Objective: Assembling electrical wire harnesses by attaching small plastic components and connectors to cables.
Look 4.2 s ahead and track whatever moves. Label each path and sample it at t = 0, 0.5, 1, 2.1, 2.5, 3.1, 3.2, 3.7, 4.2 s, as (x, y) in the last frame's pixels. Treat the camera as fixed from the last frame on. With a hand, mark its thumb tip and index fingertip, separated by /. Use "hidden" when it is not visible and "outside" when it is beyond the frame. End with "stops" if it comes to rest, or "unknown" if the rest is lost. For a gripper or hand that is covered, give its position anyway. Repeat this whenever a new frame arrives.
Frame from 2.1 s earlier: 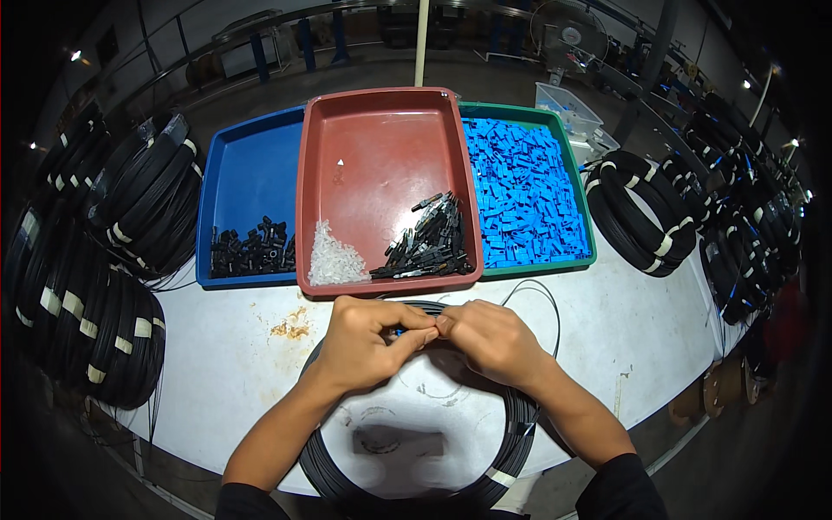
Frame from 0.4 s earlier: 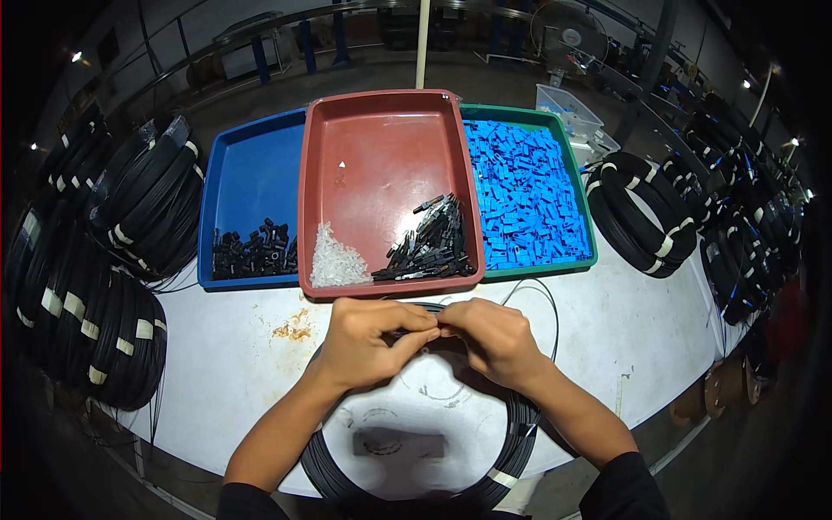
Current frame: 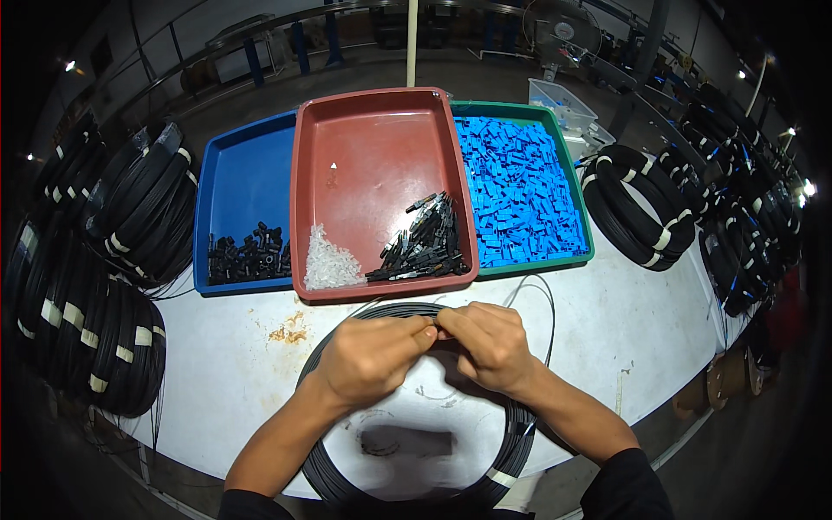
black cable coil with tape bands: (416, 411) (414, 412) (416, 413) (419, 412) (416, 417) (411, 418) (409, 416) (422, 433) (357, 421)
blue and black cable connector: hidden (402, 323) (404, 326) (410, 325) (374, 312) (325, 288) (335, 271) (358, 265) hidden
left hand: (423, 343)/(425, 335) (420, 334)/(403, 264) (425, 338)/(389, 246) (420, 334)/(395, 250) (380, 313)/(365, 286) (552, 432)/(537, 372) (538, 421)/(525, 376) (554, 503)/(559, 454) outside/(334, 338)
right hand: (454, 337)/(439, 317) (437, 329)/(437, 315) (438, 328)/(441, 316) (443, 319)/(442, 307) (487, 292)/(482, 276) (482, 301)/(474, 292) (496, 295)/(479, 289) (547, 253)/(541, 239) (446, 351)/(423, 280)

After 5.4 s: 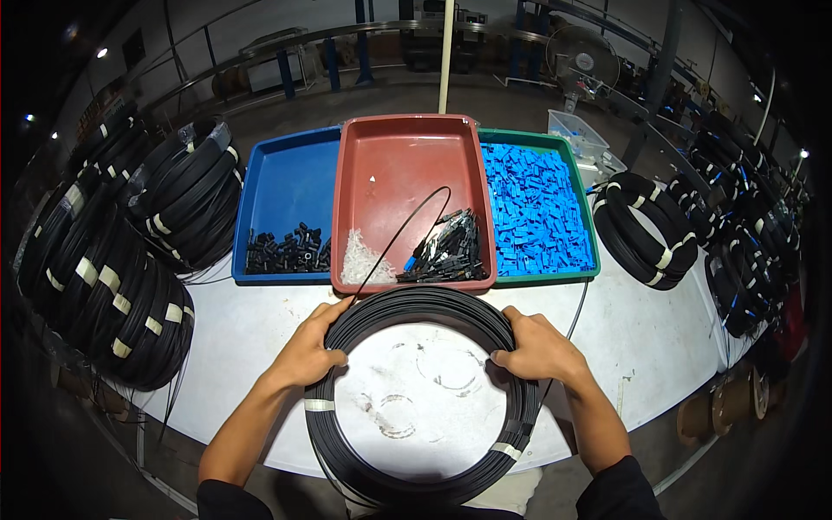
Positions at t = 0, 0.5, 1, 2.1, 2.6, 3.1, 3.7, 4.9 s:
black cable coil with tape bands: (421, 396) (426, 398) (427, 397) (426, 401) (423, 403) (423, 398) (423, 397) (402, 383)
blue and black cable connector: (411, 261) (412, 252) (422, 251) hidden (554, 300) (554, 300) hidden hidden
left hand: (343, 360)/(351, 297) (359, 262)/(354, 242) (316, 220)/(315, 198) (457, 292)/(457, 283) (425, 306)/(424, 273) (399, 269)/(401, 251) (397, 295)/(406, 291) (275, 253)/(274, 243)
right hand: (498, 357)/(509, 331) (555, 306)/(569, 306) (597, 317)/(604, 318) (463, 241)/(466, 240) (402, 238)/(393, 233) (414, 229)/(414, 223) (404, 242)/(407, 237) (332, 275)/(335, 272)

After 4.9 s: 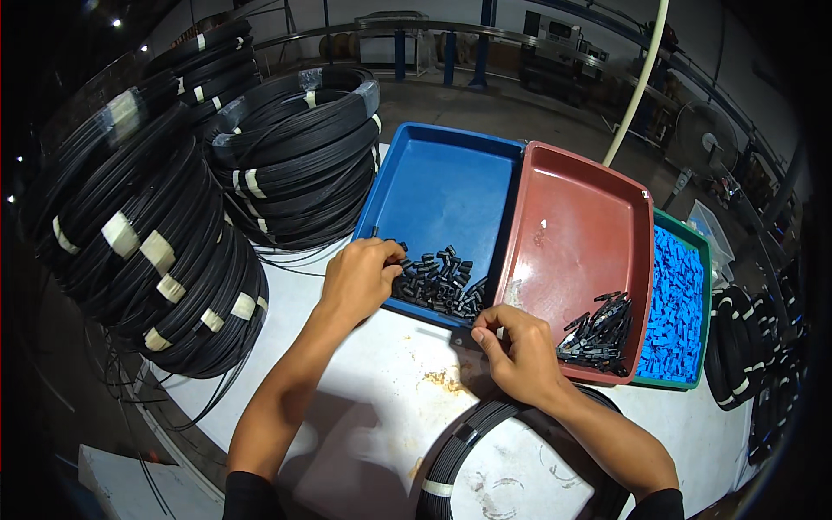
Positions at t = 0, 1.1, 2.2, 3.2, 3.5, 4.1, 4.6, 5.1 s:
black cable coil with tape bands: (526, 474) (526, 472) (532, 481) (524, 481) (526, 487) (525, 476) (523, 477) (536, 489)
small black connector boot: hidden hidden (535, 295) (574, 367) (436, 268) hidden hidden hidden
small black connector boot: hidden hidden hidden hidden hidden hidden (432, 257) (542, 309)
left hand: (399, 271)/(400, 257) (444, 258)/(452, 251) (535, 300)/(530, 290) (570, 370)/(572, 360) (432, 264)/(432, 257) (434, 272)/(447, 260) (431, 263)/(431, 256) (541, 318)/(535, 299)
right hand: (480, 332)/(483, 329) (471, 347)/(469, 340) (547, 360)/(548, 352) (599, 382)/(603, 380) (517, 352)/(521, 348) (483, 364)/(490, 358) (483, 366)/(488, 363) (563, 373)/(564, 365)

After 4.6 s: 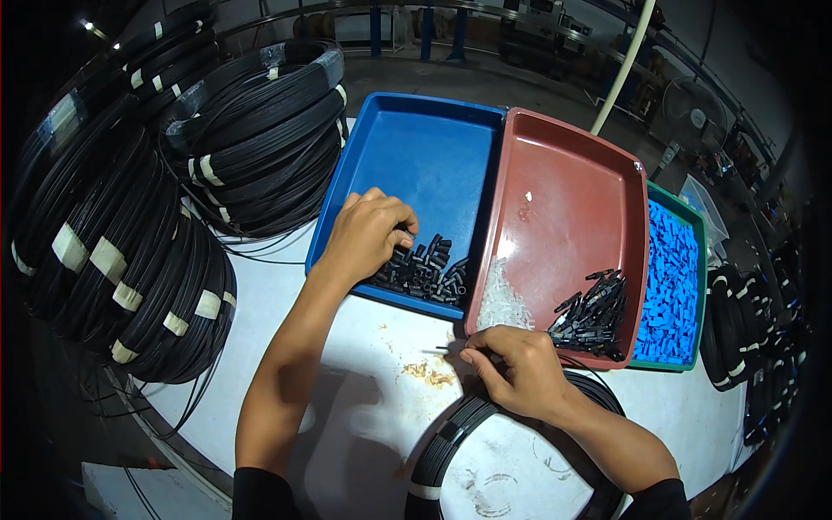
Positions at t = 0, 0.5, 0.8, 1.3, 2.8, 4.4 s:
black cable coil with tape bands: (517, 473) (531, 486) (530, 479) (542, 473) (545, 477) (548, 465)
small black connector boot: (408, 235) (532, 292) (592, 346) (566, 369) (575, 402) hidden
left hand: (407, 242)/(406, 235) (531, 303)/(523, 281) (588, 353)/(590, 334) (559, 375)/(562, 363) (565, 405)/(564, 403) (594, 294)/(596, 277)
right hand: (468, 356)/(474, 351) (557, 363)/(557, 353) (617, 353)/(613, 353) (600, 385)/(600, 383) (578, 413)/(585, 395) (572, 416)/(573, 403)

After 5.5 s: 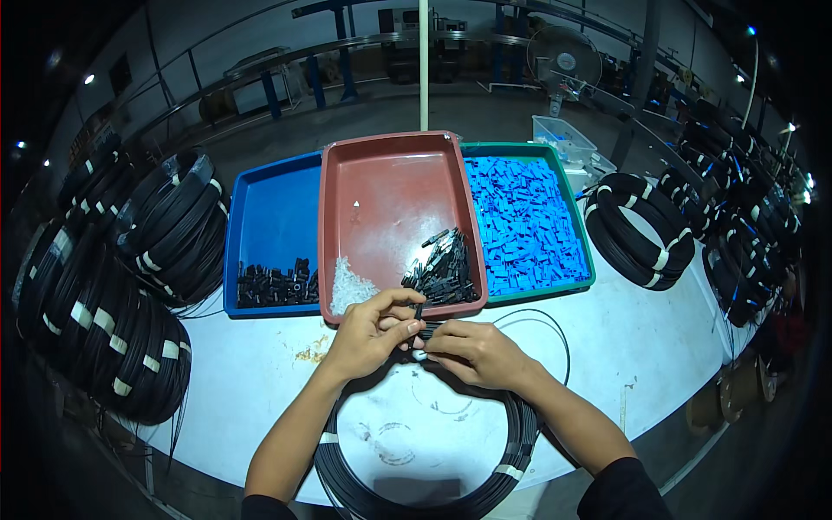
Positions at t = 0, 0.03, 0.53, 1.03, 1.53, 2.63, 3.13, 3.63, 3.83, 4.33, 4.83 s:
slim black connector body: (419, 312) (417, 313) (417, 336) (417, 341) (416, 335) (428, 340) (430, 340) (426, 345) (425, 342) (424, 345) (427, 350)
left hand: (416, 321)/(420, 297) (415, 324)/(418, 300) (416, 343)/(419, 320) (416, 348)/(413, 328) (414, 341)/(411, 322) (420, 354)/(423, 343) (420, 354)/(422, 346) (421, 351)/(418, 340) (420, 348)/(418, 339) (420, 351)/(414, 344) (429, 355)/(423, 348)
right hand: (435, 360)/(429, 350) (435, 361)/(428, 351) (437, 364)/(429, 352) (437, 362)/(431, 352) (444, 347)/(439, 340) (447, 343)/(448, 339) (447, 344)/(440, 336) (447, 348)/(438, 337) (445, 350)/(436, 336) (455, 349)/(440, 333) (450, 363)/(445, 346)

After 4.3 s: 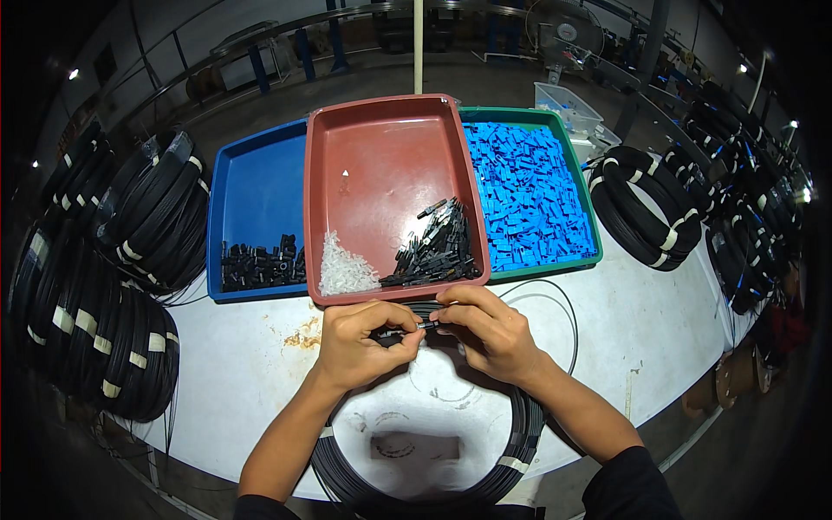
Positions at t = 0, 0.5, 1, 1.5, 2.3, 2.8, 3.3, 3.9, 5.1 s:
left hand: (417, 333)/(411, 325) (427, 338)/(421, 330) (421, 335)/(422, 325) (425, 343)/(422, 331) (425, 344)/(426, 336) (426, 348)/(430, 341) (426, 343)/(429, 335) (427, 343)/(425, 336) (425, 350)/(429, 345)
right hand: (454, 329)/(439, 313) (450, 346)/(444, 328) (445, 332)/(443, 316) (450, 341)/(448, 336) (444, 342)/(441, 330) (442, 342)/(443, 334) (443, 339)/(445, 331) (443, 348)/(445, 340) (449, 346)/(447, 332)

